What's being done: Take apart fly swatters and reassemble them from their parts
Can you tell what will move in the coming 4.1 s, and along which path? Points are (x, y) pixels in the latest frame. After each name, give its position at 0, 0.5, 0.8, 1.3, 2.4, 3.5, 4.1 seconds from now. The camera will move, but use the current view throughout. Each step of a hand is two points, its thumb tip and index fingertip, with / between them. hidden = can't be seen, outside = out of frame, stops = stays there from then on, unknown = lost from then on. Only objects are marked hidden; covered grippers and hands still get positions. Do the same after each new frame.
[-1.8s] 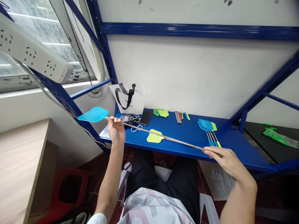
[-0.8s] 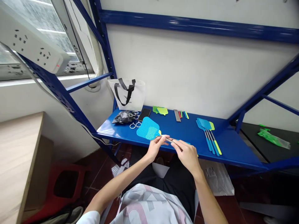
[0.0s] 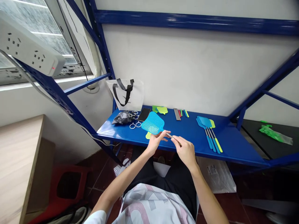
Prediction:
yellow fly swatter with blue handle: (149, 135) (149, 135) (149, 135) (149, 135) (149, 135) (149, 135) (168, 137)
left hand: (166, 131)/(170, 132) (149, 126)/(151, 123) (152, 130)/(154, 128) (153, 129)/(154, 127) (151, 129)/(153, 127) (151, 128)/(153, 127) (152, 128)/(151, 130)
right hand: (173, 138)/(171, 137) (175, 131)/(175, 133) (171, 130)/(170, 130) (187, 134)/(186, 136) (193, 136)/(188, 135) (192, 136)/(188, 136) (174, 138)/(174, 134)

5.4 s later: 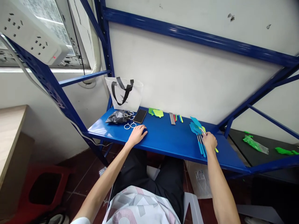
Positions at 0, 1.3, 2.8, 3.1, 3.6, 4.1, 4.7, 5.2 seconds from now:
blue fly swatter with yellow handle: (202, 131) (203, 139) (202, 136) stops
yellow swatter head: (158, 113) (158, 113) (158, 112) (158, 117) (157, 126) (162, 129) (163, 132) (163, 132)
blue swatter head: hidden hidden (154, 112) (158, 113) (151, 126) (155, 127) (155, 126) (152, 128)
blue handle grip: (180, 118) (180, 118) (180, 118) (180, 118) (180, 118) (180, 118) (180, 118) (182, 126)
right hand: (204, 133)/(204, 135) (192, 129)/(192, 127) (158, 118)/(158, 116) (161, 114)/(161, 114) (158, 134)/(156, 129) (161, 135)/(159, 134) (181, 120)/(182, 119) (185, 129)/(185, 125)

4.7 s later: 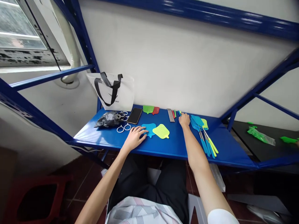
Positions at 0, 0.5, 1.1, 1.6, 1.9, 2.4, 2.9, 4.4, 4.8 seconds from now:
yellow swatter head: (161, 131) (161, 131) (161, 131) (161, 131) (161, 131) (161, 131) (156, 131) (155, 131) (154, 132)
blue swatter head: (149, 129) (141, 136) stops
yellow handle grip: (181, 113) (178, 120) (172, 130) (173, 130) (173, 131) (178, 130) stops
blue handle grip: (179, 113) (182, 122) (170, 131) (171, 131) (170, 131) (175, 130) hidden hidden (176, 132)
telescopic metal rod: hidden hidden hidden hidden hidden hidden (170, 114) (163, 118) (166, 129)
telescopic metal rod: hidden hidden hidden hidden hidden hidden (168, 114) (162, 119) (164, 131)
left hand: (146, 134)/(149, 132) (145, 133)/(148, 132) (145, 133)/(147, 132) (145, 133)/(148, 132) (145, 133)/(148, 131) (157, 143)/(160, 136) (154, 139)/(154, 135) (152, 137)/(152, 135) (151, 135)/(151, 133)
right hand: (181, 116)/(181, 114) (185, 126)/(185, 121) (177, 135)/(175, 126) (178, 137)/(177, 131) (172, 132)/(171, 128) (177, 131)/(177, 127) (166, 120)/(167, 116) (163, 125)/(162, 120) (163, 139)/(163, 133)

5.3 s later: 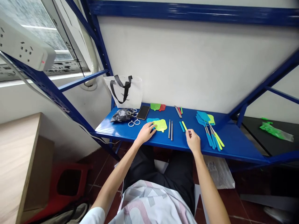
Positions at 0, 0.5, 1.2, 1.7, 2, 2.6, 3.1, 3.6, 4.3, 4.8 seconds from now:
yellow handle grip: (185, 126) (185, 127) (185, 126) (185, 126) (185, 126) (184, 125) (186, 125) (176, 126) (169, 132) (169, 131)
telescopic metal rod: (172, 131) (172, 131) (172, 127) (175, 127) (176, 123) (156, 126) (158, 124) (148, 124) (151, 124) (151, 123)
left hand: (156, 129)/(158, 125) (156, 129)/(158, 125) (157, 129)/(158, 125) (157, 129)/(158, 126) (156, 125)/(158, 124) (159, 125)/(159, 131) (161, 126)/(164, 126) (148, 120)/(151, 124) stops
right hand: (187, 131)/(186, 132) (184, 132)/(183, 136) (171, 133)/(175, 137) (175, 133)/(176, 137) (180, 129)/(180, 133) (183, 129)/(184, 130) (189, 129)/(189, 130) (179, 130)/(179, 129) (171, 134)/(171, 134) (171, 135)/(171, 134)

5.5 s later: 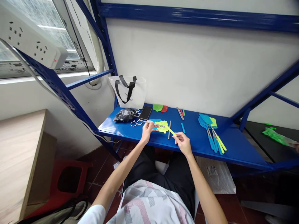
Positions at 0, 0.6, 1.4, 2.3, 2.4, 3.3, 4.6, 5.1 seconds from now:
blue handle grip: (183, 128) (183, 128) (183, 128) (183, 128) (183, 128) (184, 127) (172, 135) (173, 136)
telescopic metal rod: (154, 124) (153, 124) (154, 125) (168, 119) (173, 120) stops
telescopic metal rod: (170, 129) (170, 129) (170, 129) (170, 129) (170, 129) (170, 127) (154, 126) (155, 128)
left hand: (153, 121)/(153, 123) (151, 120)/(152, 123) (154, 121)/(154, 124) (164, 129)/(166, 131) (164, 130)/(166, 134) (174, 128)/(170, 133) (158, 125)/(154, 126) (159, 127)/(156, 128)
right hand: (174, 136)/(174, 135) (174, 136)/(174, 135) (175, 136)/(175, 135) (175, 134)/(175, 138) (176, 132)/(177, 139) (185, 129)/(185, 131) (172, 138)/(171, 135) (172, 137)/(171, 135)

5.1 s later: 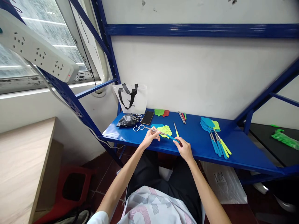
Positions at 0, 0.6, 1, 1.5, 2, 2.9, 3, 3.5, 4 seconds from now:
telescopic metal rod: (156, 132) (159, 136) (161, 129) (168, 127) stops
left hand: (161, 131)/(158, 132) (168, 139)/(167, 138) (164, 132)/(166, 134) (167, 136)/(169, 136) (163, 136)/(167, 134) (163, 135)/(163, 133) (163, 135)/(163, 133) (160, 134)/(161, 132) (160, 135)/(161, 132)
right hand: (174, 141)/(174, 139) (172, 143)/(171, 143) (172, 141)/(172, 141) (173, 140)/(175, 145) (177, 135)/(179, 137) (186, 138)/(184, 136) stops

